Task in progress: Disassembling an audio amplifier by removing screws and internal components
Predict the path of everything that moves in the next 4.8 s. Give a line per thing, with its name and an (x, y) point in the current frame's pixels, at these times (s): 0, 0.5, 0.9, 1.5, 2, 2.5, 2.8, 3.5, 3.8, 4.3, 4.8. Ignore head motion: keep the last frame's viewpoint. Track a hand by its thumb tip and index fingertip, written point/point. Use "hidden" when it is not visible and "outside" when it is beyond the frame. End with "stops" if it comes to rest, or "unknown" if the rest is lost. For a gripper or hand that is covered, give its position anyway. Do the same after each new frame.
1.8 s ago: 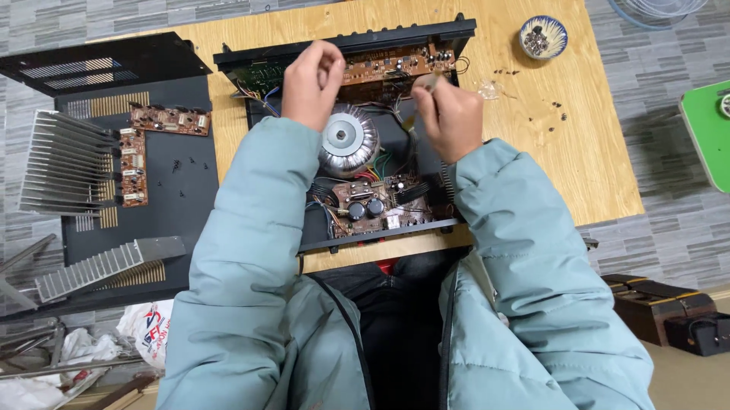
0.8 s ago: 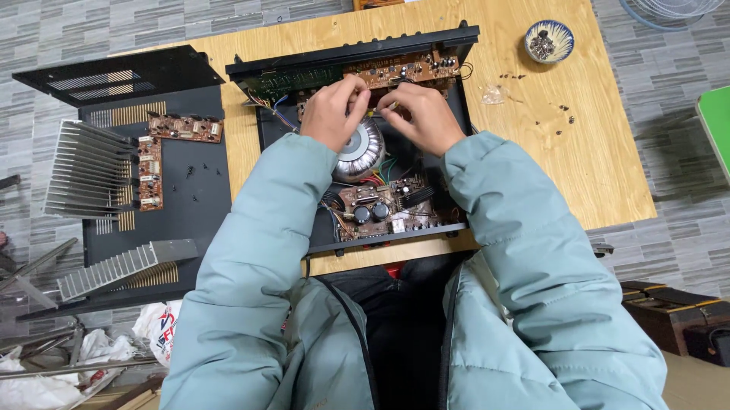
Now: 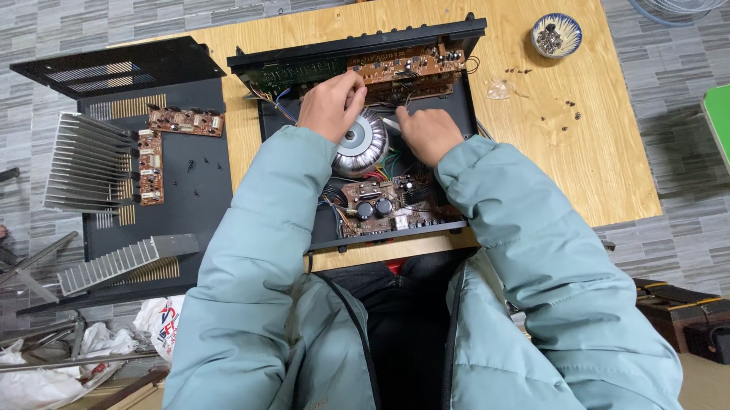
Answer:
right hand: (415, 129)/(408, 120) (411, 133)/(409, 133) (417, 134)/(412, 136) (423, 139)/(422, 142) (419, 130)/(413, 129) (422, 135)/(419, 138) (421, 129)/(414, 131) (417, 136)/(413, 139) (416, 136)/(411, 138) (414, 128)/(408, 129) (413, 125)/(407, 125)

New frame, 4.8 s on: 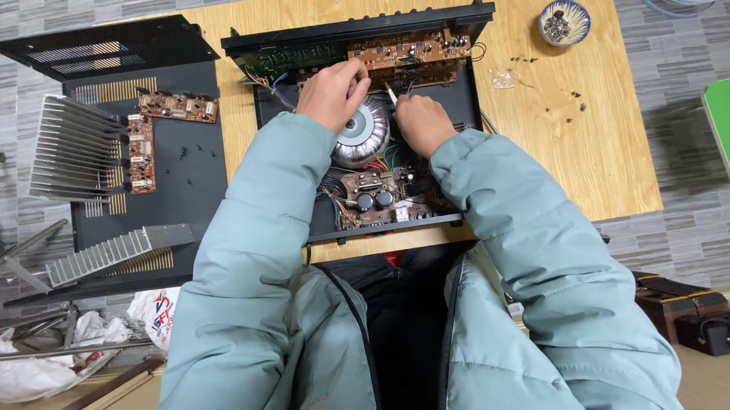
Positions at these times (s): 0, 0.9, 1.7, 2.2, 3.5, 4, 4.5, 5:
small brush with white handle and yellow head: (394, 99) (389, 104) (342, 55) (239, 115) (268, 97) (281, 102) (278, 109) (287, 109)
left hand: (365, 81)/(361, 84) (365, 82)/(361, 83) (352, 57)/(345, 78) (245, 119)/(245, 131) (265, 103)/(264, 113) (276, 104)/(281, 114) (272, 105)/(268, 115) (281, 102)/(278, 114)
right hand: (415, 114)/(410, 114) (395, 115)/(396, 117) (355, 103)/(360, 90) (346, 114)/(352, 111) (348, 104)/(355, 104) stops

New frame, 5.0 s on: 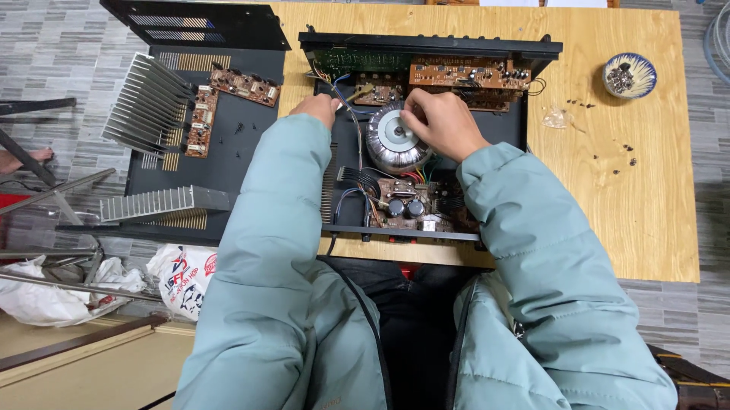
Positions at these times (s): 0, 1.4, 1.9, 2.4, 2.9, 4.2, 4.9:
small brush with white handle and yellow head: (340, 106) (347, 103) (341, 112) (344, 110) (349, 118) (339, 108) (343, 112)
left hand: (337, 98)/(330, 109) (339, 104)/(340, 120) (331, 106)/(327, 129) (331, 102)/(319, 117) (344, 119)/(339, 128) (334, 105)/(328, 114) (334, 110)/(331, 129)

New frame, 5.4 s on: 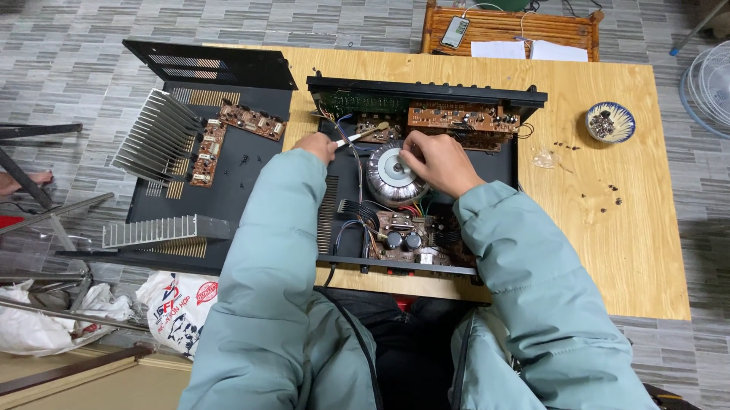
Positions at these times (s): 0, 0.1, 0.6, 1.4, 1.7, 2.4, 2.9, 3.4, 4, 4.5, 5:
small brush with white handle and yellow head: (347, 140) (346, 139) (356, 135) (353, 138) (348, 139) (337, 144) (324, 142) (334, 138) (356, 121) (334, 127) (348, 123)
left hand: (335, 145)/(333, 160) (334, 142)/(329, 161) (342, 137)/(341, 148) (331, 140)/(334, 149) (325, 139)/(326, 153) (320, 135)/(316, 154) (304, 132)/(295, 143) (316, 136)/(304, 148) (346, 121)/(336, 124) (322, 124)/(312, 133) (332, 122)/(321, 130)

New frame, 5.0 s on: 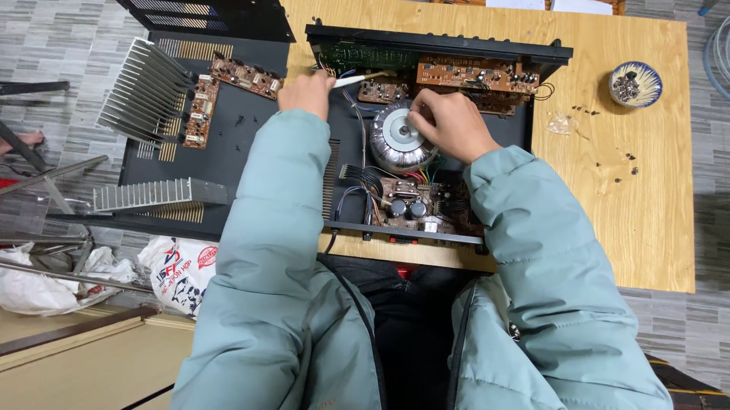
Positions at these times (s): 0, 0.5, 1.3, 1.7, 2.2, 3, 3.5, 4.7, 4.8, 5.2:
small brush with white handle and yellow head: (349, 81) (341, 83) (339, 82) (329, 83) (328, 85) (339, 82) (337, 81) (292, 148) (293, 143) (299, 120)
left hand: (332, 79)/(320, 88) (328, 82)/(315, 95) (326, 82)/(313, 93) (316, 82)/(306, 95) (318, 82)/(306, 94) (326, 78)/(314, 95) (324, 78)/(312, 95) (273, 152)/(261, 168) (277, 148)/(263, 164) (286, 130)/(262, 131)

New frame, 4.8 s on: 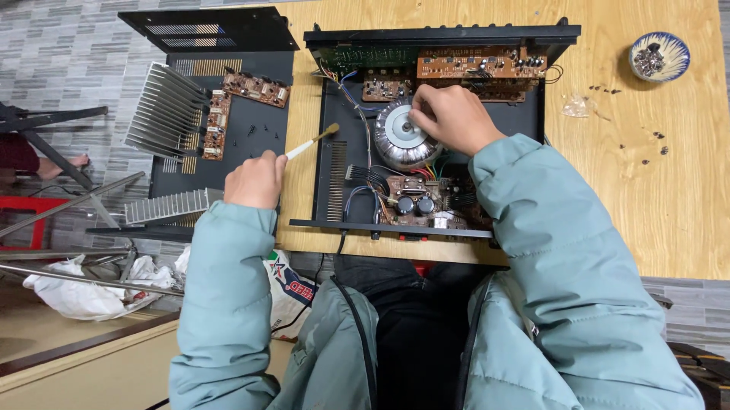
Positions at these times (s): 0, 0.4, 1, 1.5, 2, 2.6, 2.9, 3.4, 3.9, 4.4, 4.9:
small brush with white handle and yellow head: (299, 150) (303, 127) (296, 111) (307, 121) (327, 138) (334, 149) (322, 153) (306, 163) (373, 149) (412, 85) (416, 112)
left hand: (282, 156)/(272, 172) (291, 138)/(269, 141) (295, 127)/(275, 135) (303, 136)/(287, 141) (316, 147)/(299, 150) (325, 157)/(306, 161) (311, 161)/(292, 165) (297, 177)/(276, 183) (362, 184)/(354, 202) (419, 172)/(404, 169) (417, 178)/(408, 163)
right hand: (414, 111)/(420, 110) (416, 108)/(419, 107) (416, 110)/(421, 111) (416, 111)/(420, 110) (417, 109)/(420, 108) (417, 111)/(420, 108) (417, 110)/(422, 109) (417, 109)/(421, 109) (401, 120)/(399, 120) (413, 95)/(419, 107) (421, 101)/(438, 111)

